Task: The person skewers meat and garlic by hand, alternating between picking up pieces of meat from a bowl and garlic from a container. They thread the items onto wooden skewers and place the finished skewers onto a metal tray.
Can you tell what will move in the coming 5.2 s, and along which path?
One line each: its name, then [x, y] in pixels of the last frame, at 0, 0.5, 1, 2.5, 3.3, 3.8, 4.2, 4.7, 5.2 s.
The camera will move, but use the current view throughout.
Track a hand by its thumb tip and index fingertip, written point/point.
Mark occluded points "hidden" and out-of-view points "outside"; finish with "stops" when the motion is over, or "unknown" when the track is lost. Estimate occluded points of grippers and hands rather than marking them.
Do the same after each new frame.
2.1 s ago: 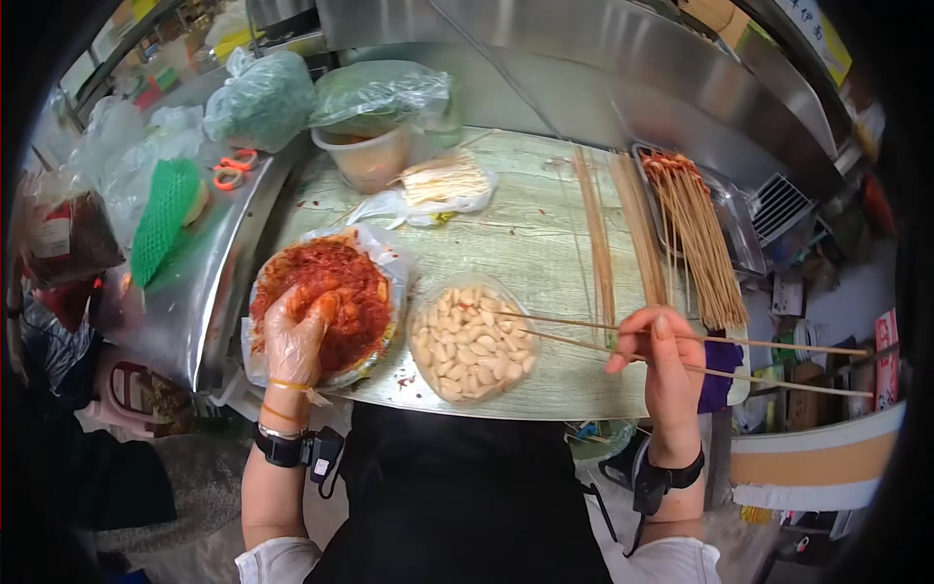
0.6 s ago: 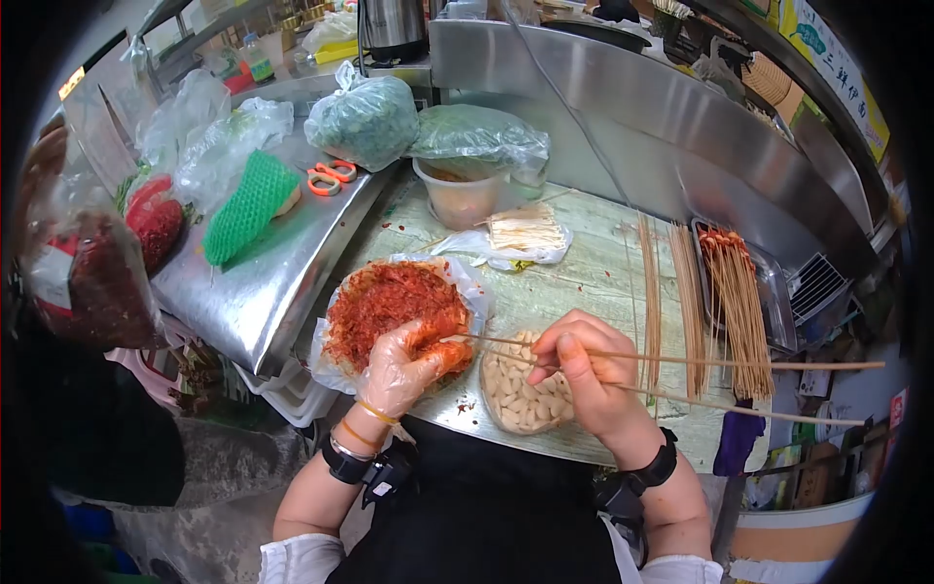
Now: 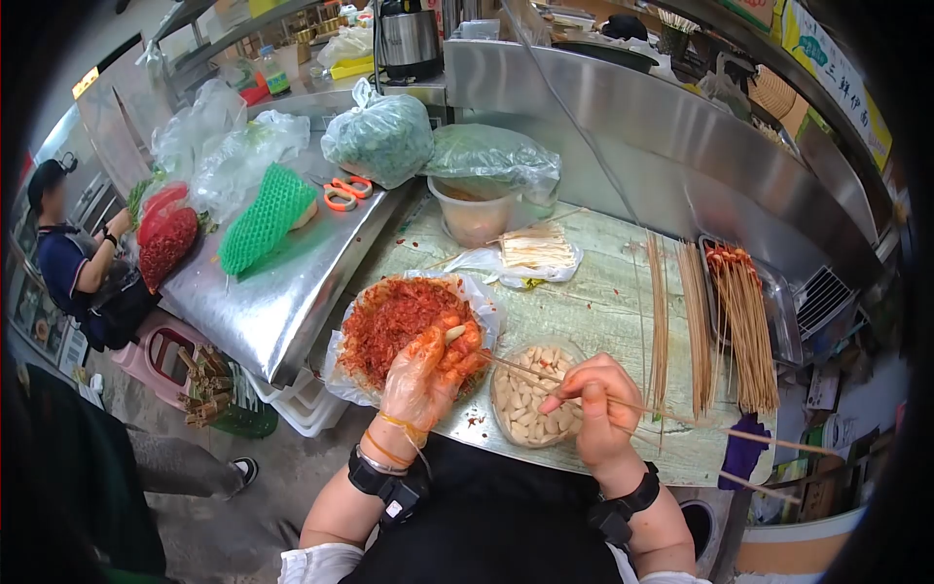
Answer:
pair of wooden skewers: [642, 420] [642, 448] [607, 476] [543, 465] [746, 315] hidden hidden hidden hidden
pair of wooden skewers: hidden hidden hidden hidden hidden hidden [696, 317] [711, 341] [722, 379]
marinated meat piece: [466, 346] [466, 346] [467, 339] [453, 331] [717, 218] hidden hidden hidden hidden
peeled garlic clove: [454, 333] [454, 333] [457, 330] [448, 325] [714, 215] hidden hidden hidden hidden
left hand: [431, 336]/[454, 321] [436, 337]/[455, 321] [440, 336]/[457, 320] [436, 334]/[448, 318] [398, 325]/[395, 296] [397, 328]/[401, 307] [403, 328]/[409, 310] [396, 327]/[403, 312] [387, 329]/[383, 320]
right hand: [587, 381]/[567, 389] [576, 405]/[558, 403] [544, 428]/[538, 417] [473, 400]/[478, 393] [757, 317]/[748, 303] [715, 303]/[707, 304] [665, 335]/[673, 339] [708, 313]/[705, 315] [708, 353]/[698, 355]

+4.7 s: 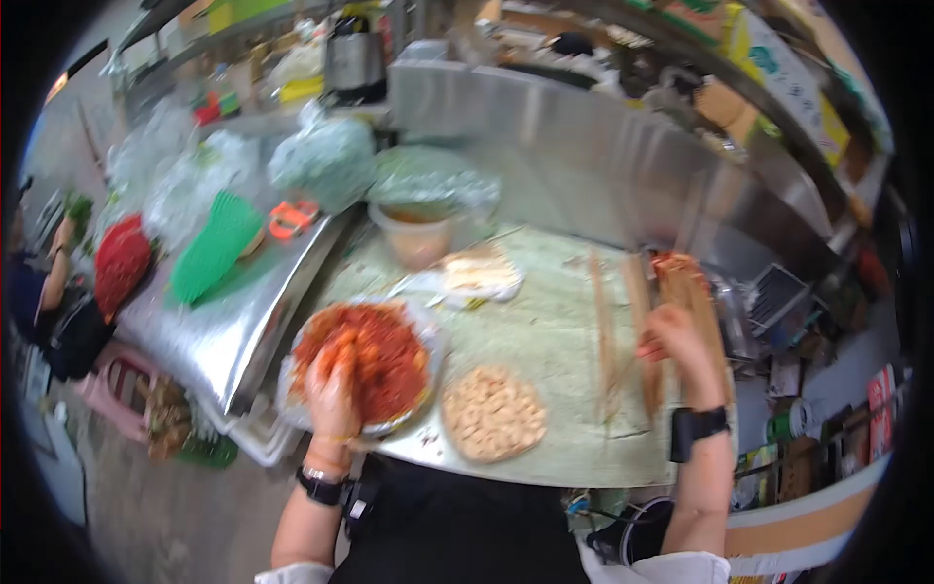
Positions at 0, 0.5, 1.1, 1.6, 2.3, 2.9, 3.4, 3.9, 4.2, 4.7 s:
pair of wooden skewers: [657, 347] [664, 385] [661, 404] [649, 410] [644, 413] [640, 415] [666, 409] [679, 396] [656, 383] [616, 439]
marinated meat piece: hidden hidden hidden [343, 342] [350, 349] [336, 334] [360, 358] [378, 360] [388, 368] [432, 394]
peeled garlic clove: hidden hidden hidden hidden hidden hidden hidden hidden [510, 411] [435, 384]
left hand: [344, 353]/[349, 338] [335, 355]/[331, 346] [350, 325]/[351, 320] [353, 354]/[359, 354] [346, 367]/[347, 361] [349, 342]/[354, 342] [370, 361]/[373, 350] [391, 359]/[394, 355] [401, 371]/[406, 363] [399, 374]/[430, 365]
right hand: [651, 321]/[649, 323] [650, 361]/[641, 363] [637, 379]/[609, 394] [624, 388]/[598, 401] unknown

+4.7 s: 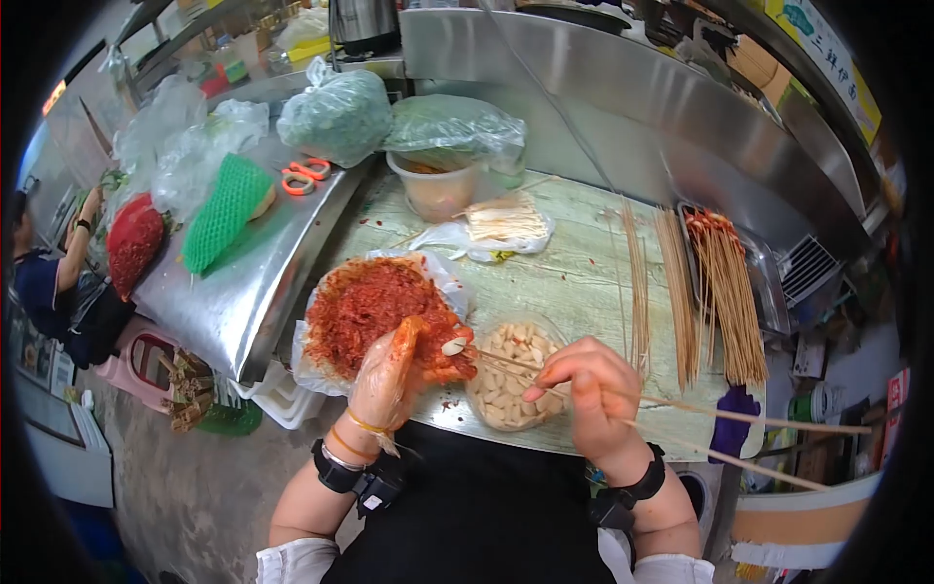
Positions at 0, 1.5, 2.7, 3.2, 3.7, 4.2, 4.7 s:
pair of wooden skewers: [654, 419] [594, 438] hidden [580, 344] [526, 369] stops
marinated meat piece: [450, 358] [438, 329] [380, 312] [301, 271] [514, 281] [542, 296] [536, 297]
peeled garlic clove: [454, 346] [424, 320] [370, 309] hidden hidden hidden hidden
left hand: [413, 335]/[448, 325] [408, 326]/[424, 306] [357, 322]/[364, 301] [266, 275]/[278, 244] [482, 275]/[497, 250] [524, 296]/[535, 273] [516, 290]/[527, 271]
right hand: [584, 369]/[554, 377] [539, 399]/[517, 391] [621, 368]/[622, 396] [615, 383]/[614, 386] [590, 390]/[592, 393] [705, 421]/[705, 414] [679, 412]/[650, 406]

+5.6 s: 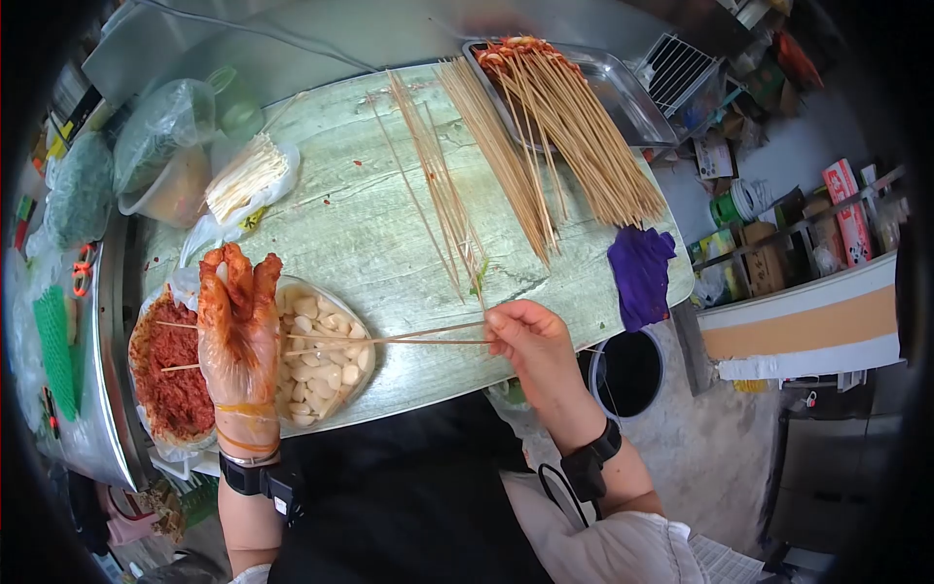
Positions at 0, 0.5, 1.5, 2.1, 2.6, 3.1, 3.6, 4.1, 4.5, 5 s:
pair of wooden skewers: [327, 340] [327, 340] [327, 340] [327, 340] [358, 307] [414, 249] [433, 289] [404, 308] [378, 399] [360, 424]
marinated meat piece: [239, 274] [239, 274] [238, 273] [228, 281] [116, 323] [170, 384] [168, 383] [170, 379] [171, 385] [165, 386]
right hand: [495, 316]/[486, 316] [500, 332]/[486, 343] [638, 269]/[649, 258] [488, 341]/[489, 312] [352, 297]/[349, 292] [253, 361]/[253, 359] [273, 330]/[283, 358] [275, 302]/[274, 336] [209, 430]/[234, 413] [217, 472]/[232, 444]

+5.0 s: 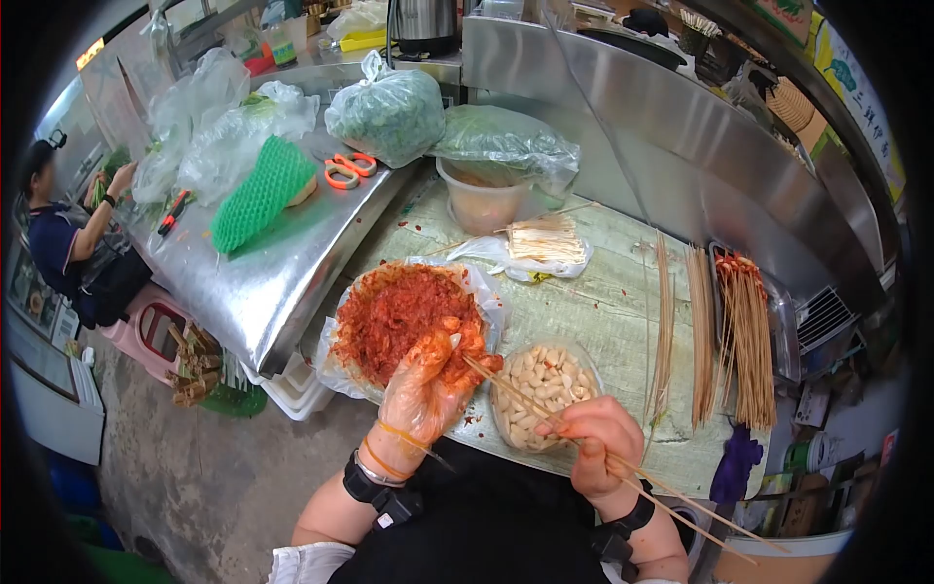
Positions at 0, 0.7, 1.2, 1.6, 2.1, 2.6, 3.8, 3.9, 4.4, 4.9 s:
pair of wooden skewers: [613, 460] [599, 463] [559, 440] [541, 429] [548, 443] [763, 333] hidden hidden hidden hidden
pair of wooden skewers: hidden hidden hidden hidden hidden hidden [698, 321] [707, 320] [656, 389] [667, 393]
marinated meat piece: [463, 347] [463, 347] [446, 349] [430, 339] [437, 341] [752, 240] hidden hidden hidden hidden
peeled garlic clove: [455, 340] [452, 342] hidden hidden hidden [751, 235] hidden hidden hidden hidden
left hand: [436, 340]/[455, 323] [433, 350]/[450, 329] [448, 366]/[447, 330] [422, 336]/[430, 319] [427, 335]/[435, 329] [399, 325]/[396, 292] [411, 326]/[419, 303] stops
right hand: [588, 442]/[566, 430] [569, 447]/[557, 436] [523, 427]/[520, 421] [498, 415]/[489, 411] [483, 386]/[480, 370] [778, 349]/[772, 335] [684, 326]/[685, 332] [698, 316]/[697, 319] [666, 367]/[658, 374] [649, 427]/[635, 445]

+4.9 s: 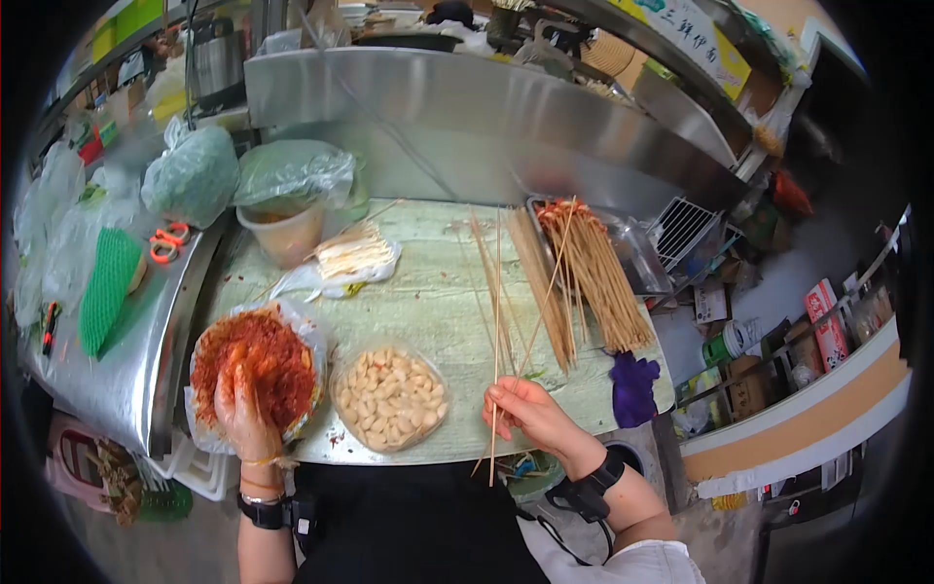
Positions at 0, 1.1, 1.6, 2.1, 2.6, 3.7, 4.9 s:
pair of wooden skewers: [498, 353] hidden [594, 328] [540, 316] [540, 312] [511, 379] [505, 390]
left hand: [240, 373]/[241, 348] [243, 374]/[244, 356] [245, 376]/[244, 354] [243, 371]/[246, 349] [174, 372]/[175, 346] [228, 368]/[214, 368] [219, 358]/[208, 354]
right hand: [492, 390]/[487, 411] [599, 340]/[576, 330] [669, 311]/[628, 280] [591, 305]/[546, 298] [615, 298]/[565, 302] [431, 377]/[420, 381] [435, 381]/[424, 393]

